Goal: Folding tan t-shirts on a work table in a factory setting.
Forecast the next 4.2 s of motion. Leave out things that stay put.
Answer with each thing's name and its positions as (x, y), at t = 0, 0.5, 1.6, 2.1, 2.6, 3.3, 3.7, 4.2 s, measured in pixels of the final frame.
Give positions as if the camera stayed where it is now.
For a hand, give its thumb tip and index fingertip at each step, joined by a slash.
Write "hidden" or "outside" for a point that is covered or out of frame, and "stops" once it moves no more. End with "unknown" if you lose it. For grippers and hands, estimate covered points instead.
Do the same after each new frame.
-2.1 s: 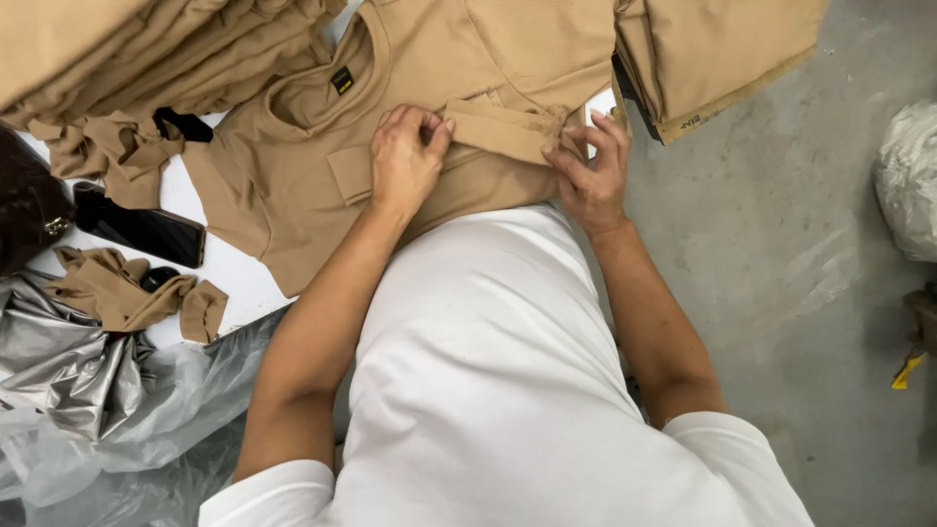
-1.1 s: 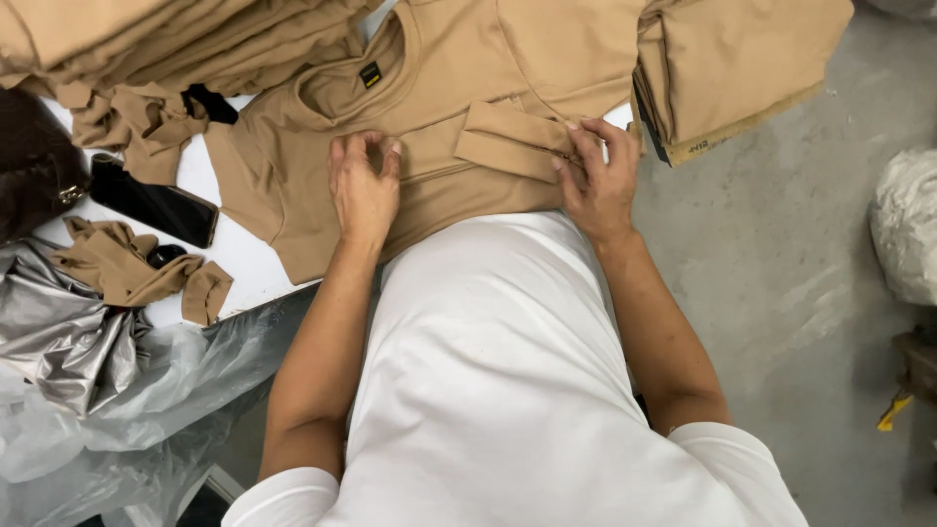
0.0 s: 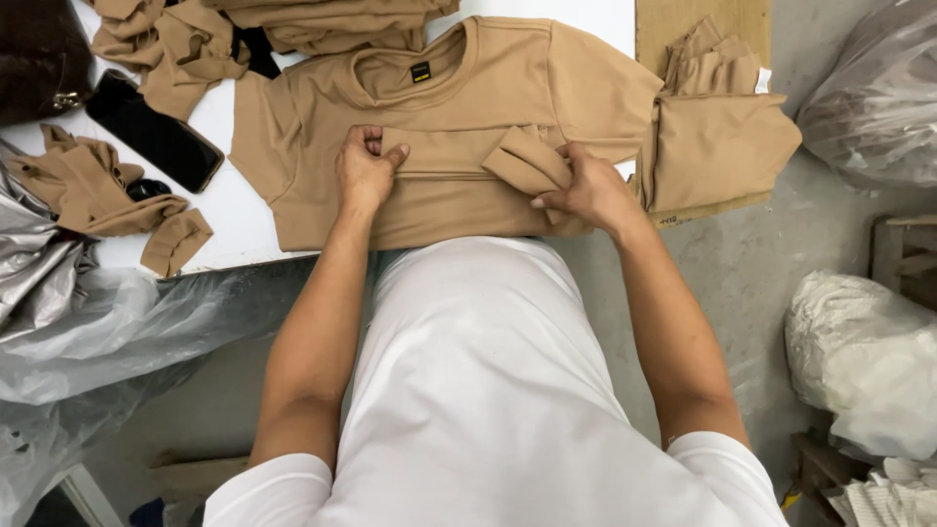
tan t-shirt: (439, 132) (439, 132) (439, 132) (509, 123) (513, 114) (480, 120) (476, 122) (491, 114)
bunch of tan fabric strips: (483, 152) (449, 147) (469, 166) (320, 196) (246, 215) (236, 216) stops
small tan fabric scrap: (176, 242) (176, 242) (176, 242) (176, 242) (176, 242) (76, 205) hidden hidden
left hand: (402, 150)/(380, 135) (389, 127)/(379, 133) (472, 129)/(459, 114) (289, 186)/(274, 177) (191, 202)/(181, 201) (40, 212)/(25, 221) (341, 222)/(338, 210) (415, 240)/(410, 209)
right hand: (536, 210)/(556, 161) (463, 193)/(485, 133) (451, 214)/(473, 153) (528, 156)/(568, 102) (525, 131)/(573, 79) (484, 252)/(489, 189) (488, 219)/(483, 193) (519, 190)/(531, 189)

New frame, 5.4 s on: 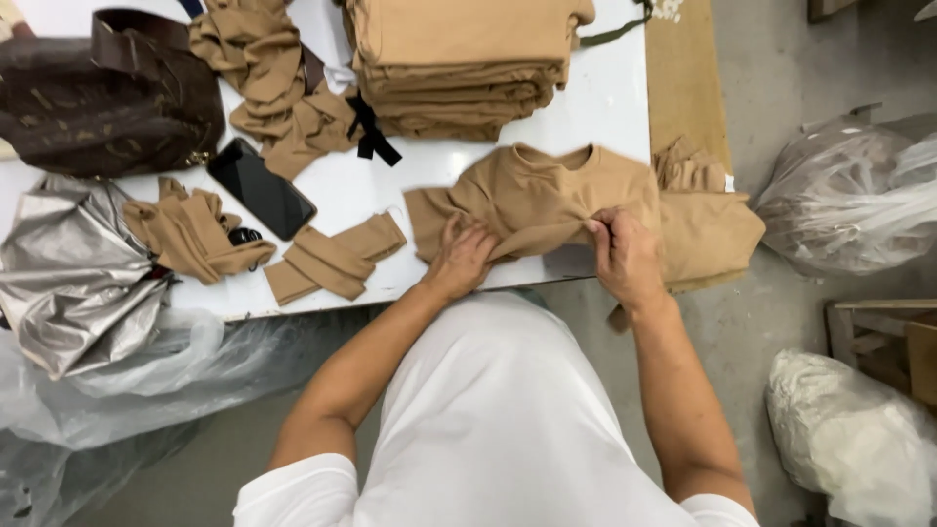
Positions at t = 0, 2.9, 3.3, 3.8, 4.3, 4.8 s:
tan t-shirt: (549, 205) (549, 240) (658, 332) (626, 183) (697, 197) (637, 348)
left hand: (492, 262)/(499, 239) (450, 156)/(565, 170) (472, 262)/(487, 266) outside (489, 134)/(493, 112) (621, 332)/(634, 299)
right hand: (593, 219)/(593, 222) (567, 251)/(565, 251) (723, 225)/(719, 224) outside outside (927, 478)/(821, 379)

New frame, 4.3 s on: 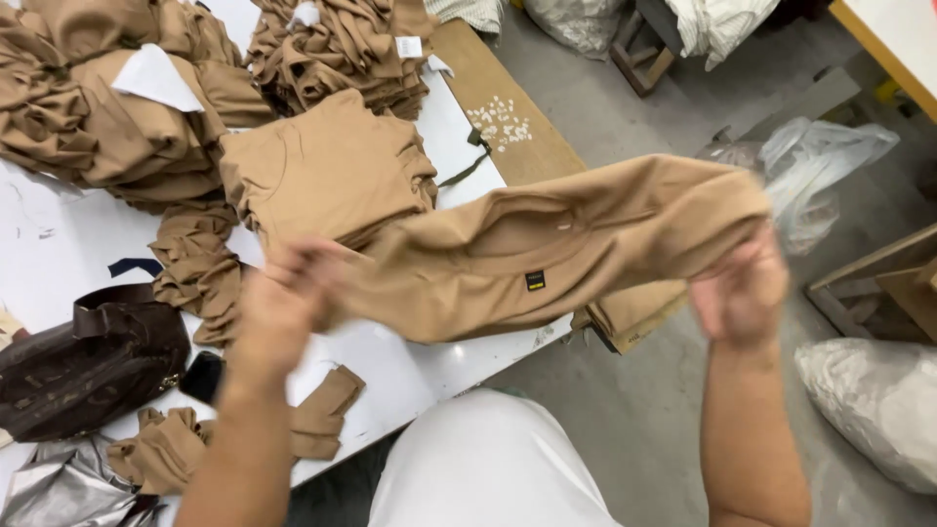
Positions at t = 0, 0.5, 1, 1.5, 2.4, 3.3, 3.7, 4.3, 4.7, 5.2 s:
tan t-shirt: (534, 256) (505, 385) (515, 299) (489, 336) (504, 347) (485, 343) (482, 257) (479, 315) (486, 294) (479, 234)
left hand: (339, 273)/(334, 260) (452, 368)/(460, 342) (404, 261)/(408, 247) (349, 254)/(368, 277) (343, 313)/(345, 309) (222, 292)/(223, 288) (260, 225)/(259, 227) (350, 371)/(349, 367) (274, 280)/(268, 280) (232, 207)/(233, 206)
right hand: (725, 262)/(722, 196) (647, 379)/(580, 344) (687, 261)/(623, 238) (599, 325)/(588, 327) (661, 339)/(656, 343) (740, 323)/(747, 308) (695, 235)/(700, 223) (594, 342)/(602, 345) (690, 268)/(694, 271) (733, 206)/(737, 215)

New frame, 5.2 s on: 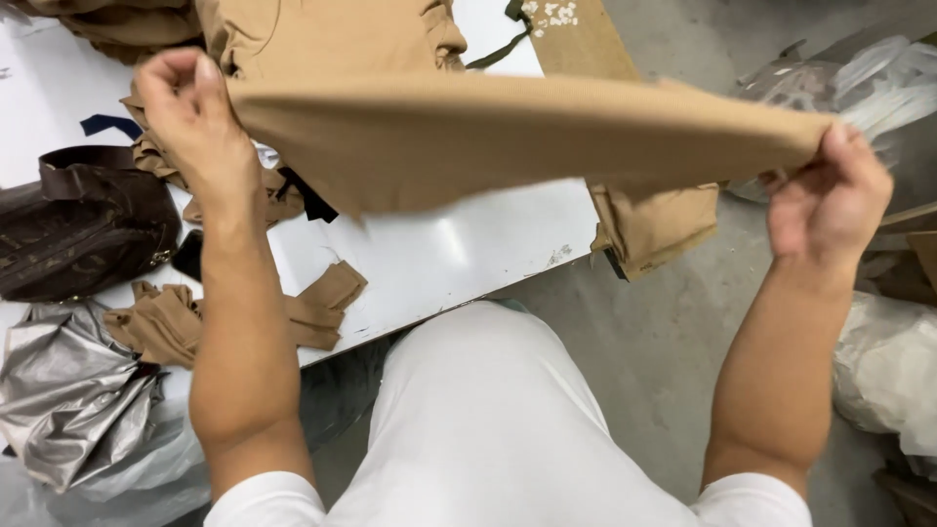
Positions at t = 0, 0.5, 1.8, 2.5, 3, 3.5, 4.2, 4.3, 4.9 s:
tan t-shirt: (512, 139) (479, 236) (480, 231) (525, 238) (496, 242) (509, 235) (495, 232) (482, 242) (425, 230)
bunch of tan fabric strips: (322, 307) (322, 307) (296, 335) (486, 221) (451, 224) (450, 239) (450, 239) (450, 239) hidden
left hand: (200, 63)/(202, 63) (328, 299)/(330, 297) (295, 331)/(286, 342) (477, 217)/(453, 205) (439, 243)/(412, 227) (384, 221)/(379, 214) (334, 225)/(326, 231) (334, 233)/(324, 234) (324, 242)/(308, 241)
right hand: (830, 140)/(831, 153) (593, 274)/(604, 263) (382, 250)/(383, 198) (609, 257)/(635, 272) (600, 267)/(596, 262) (626, 265)/(630, 237) (617, 250)/(627, 212) (578, 250)/(587, 201) (433, 252)/(453, 217)

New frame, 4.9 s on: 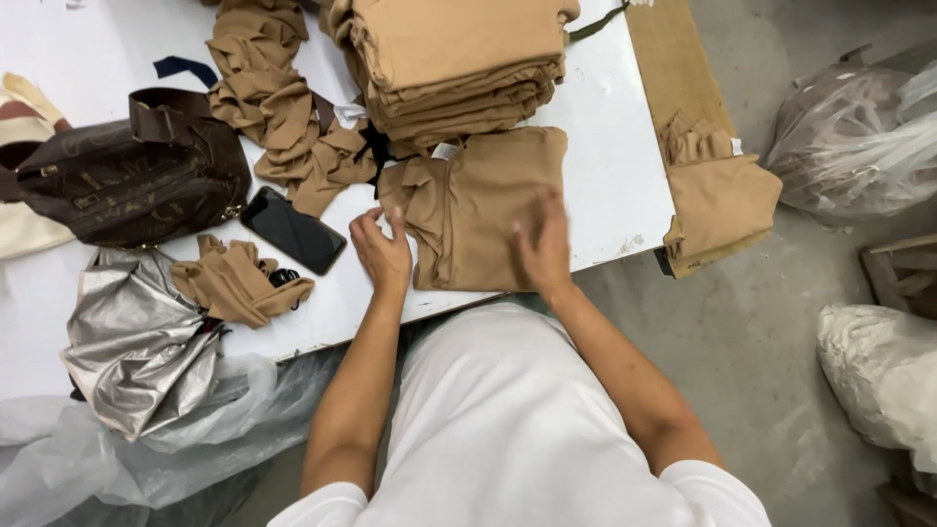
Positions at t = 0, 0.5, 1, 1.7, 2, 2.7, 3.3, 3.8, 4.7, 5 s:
tan t-shirt: (483, 209) (468, 224) (498, 230) (729, 200) stops
tan t-shirt: (461, 37) (461, 37) (461, 37) (461, 37) (461, 37) (461, 37) outside (515, 113) (567, 192) (548, 193)
left hand: (398, 213)/(381, 211) (424, 214)/(378, 213) (488, 227)/(461, 219) (816, 146)/(795, 120) (765, 173)/(754, 125) (573, 17)/outside (462, 24)/(458, 12) (558, 177)/(561, 159) (486, 166)/(484, 153) (489, 224)/(485, 225)
right hand: (510, 231)/(535, 197) (520, 211)/(536, 212) (562, 221)/(550, 212) (833, 212)/(814, 211) (795, 252)/(797, 278) (728, 145)/(731, 135) (596, 219)/(589, 212) (652, 163)/(592, 161) (668, 203)/(655, 153) (635, 200)/(658, 166)

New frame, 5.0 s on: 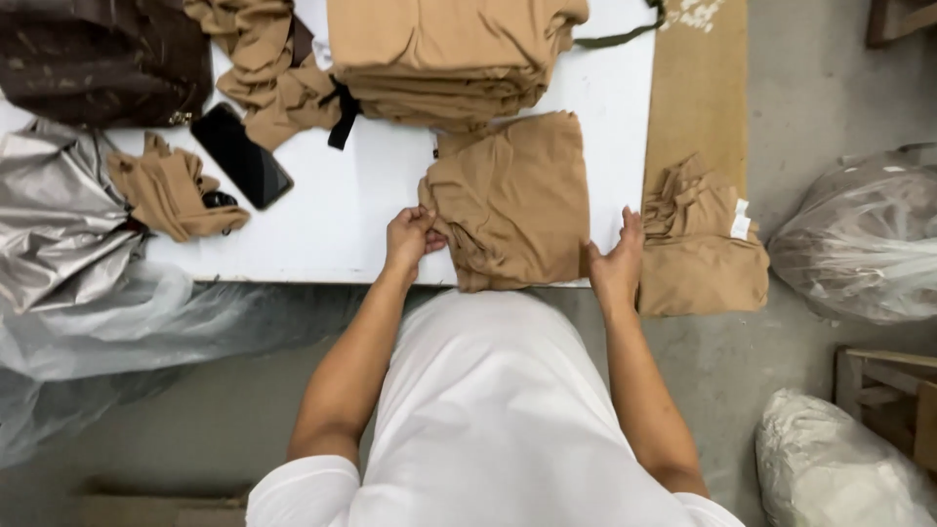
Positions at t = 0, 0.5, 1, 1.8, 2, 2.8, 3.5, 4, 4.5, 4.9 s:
tan t-shirt: (509, 202) (505, 198) (498, 215) (499, 245) (498, 249) (501, 215) (501, 209) (538, 216) stops
left hand: (435, 215)/(432, 213) (428, 223)/(416, 214) (344, 221)/(324, 216) (374, 247)/(388, 270) (420, 224)/(404, 216) (414, 249)/(400, 232) (345, 189)/(340, 180) (410, 205)/(397, 202) (459, 217)/(450, 204) (470, 220)/(459, 205)
right hand: (581, 242)/(617, 214) (491, 223)/(494, 214) (634, 267)/(651, 270) (650, 286)/(642, 300) (600, 273)/(614, 274) (567, 265)/(596, 220) (633, 228)/(663, 227) (684, 237)/(678, 225) (688, 246)/(680, 237) (670, 238)/(684, 237)

